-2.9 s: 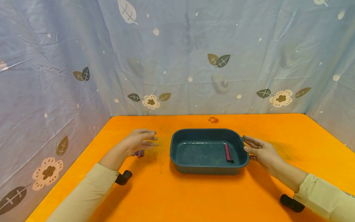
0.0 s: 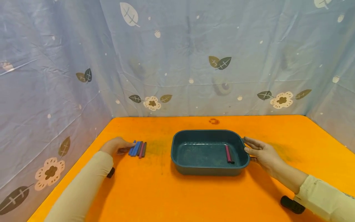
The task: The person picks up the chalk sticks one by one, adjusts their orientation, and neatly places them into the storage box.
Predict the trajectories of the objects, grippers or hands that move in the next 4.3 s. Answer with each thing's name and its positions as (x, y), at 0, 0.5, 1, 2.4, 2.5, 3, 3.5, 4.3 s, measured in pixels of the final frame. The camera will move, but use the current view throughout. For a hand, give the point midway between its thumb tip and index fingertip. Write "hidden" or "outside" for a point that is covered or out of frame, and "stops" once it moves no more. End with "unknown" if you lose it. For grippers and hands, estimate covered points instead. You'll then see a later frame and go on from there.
blue chalk stick: (131, 148) (131, 148) (129, 147) (145, 147) (146, 147) (153, 146) (161, 142) (181, 138)

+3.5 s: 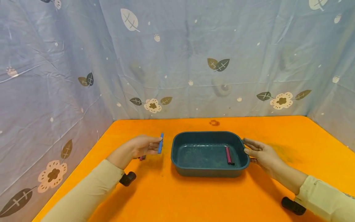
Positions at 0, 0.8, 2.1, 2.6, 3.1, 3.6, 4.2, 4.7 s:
blue chalk stick: (161, 143) (180, 139) (206, 133) (214, 138) (220, 148) (225, 155) stops
left hand: (163, 142) (182, 137) (209, 131) (218, 137) (223, 147) (227, 151) (217, 135) (205, 131)

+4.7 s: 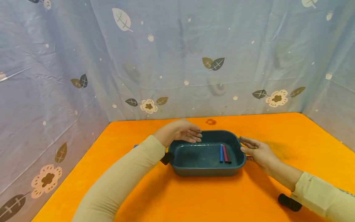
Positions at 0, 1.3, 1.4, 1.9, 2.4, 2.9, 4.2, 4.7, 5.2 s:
left hand: (202, 130) (169, 137) (167, 137) (157, 137) (148, 137) (138, 140) unknown

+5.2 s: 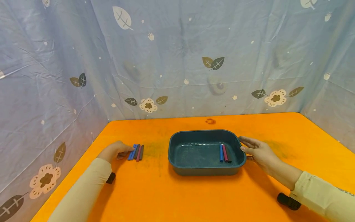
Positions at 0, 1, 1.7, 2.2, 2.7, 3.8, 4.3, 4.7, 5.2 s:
blue chalk stick: (132, 152) (130, 151) (141, 151) (151, 150) (160, 149) (178, 141) (187, 136) (195, 134) (202, 132)
left hand: (130, 151) (130, 150) (142, 150) (153, 149) (163, 147) (179, 140) (189, 135) (196, 132) (203, 130)

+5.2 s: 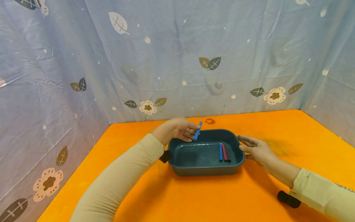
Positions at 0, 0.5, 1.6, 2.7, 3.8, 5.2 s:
blue chalk stick: (198, 131) (204, 134) (215, 150) (217, 153) stops
left hand: (200, 129) (207, 132) (218, 148) (204, 131) (173, 133) (140, 143)

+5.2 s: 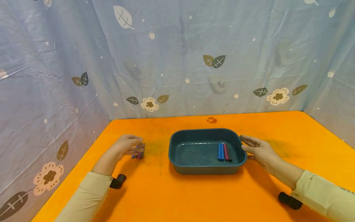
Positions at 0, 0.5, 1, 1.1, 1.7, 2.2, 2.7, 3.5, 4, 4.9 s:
blue chalk stick: (133, 156) (133, 156) (133, 156) (133, 156) (135, 151) (134, 152) (134, 148) (151, 145) (163, 142) (185, 137)
left hand: (142, 140) (133, 142) (130, 146) (131, 148) (137, 150) (135, 151) (134, 147) (152, 144) (163, 141) (184, 136)

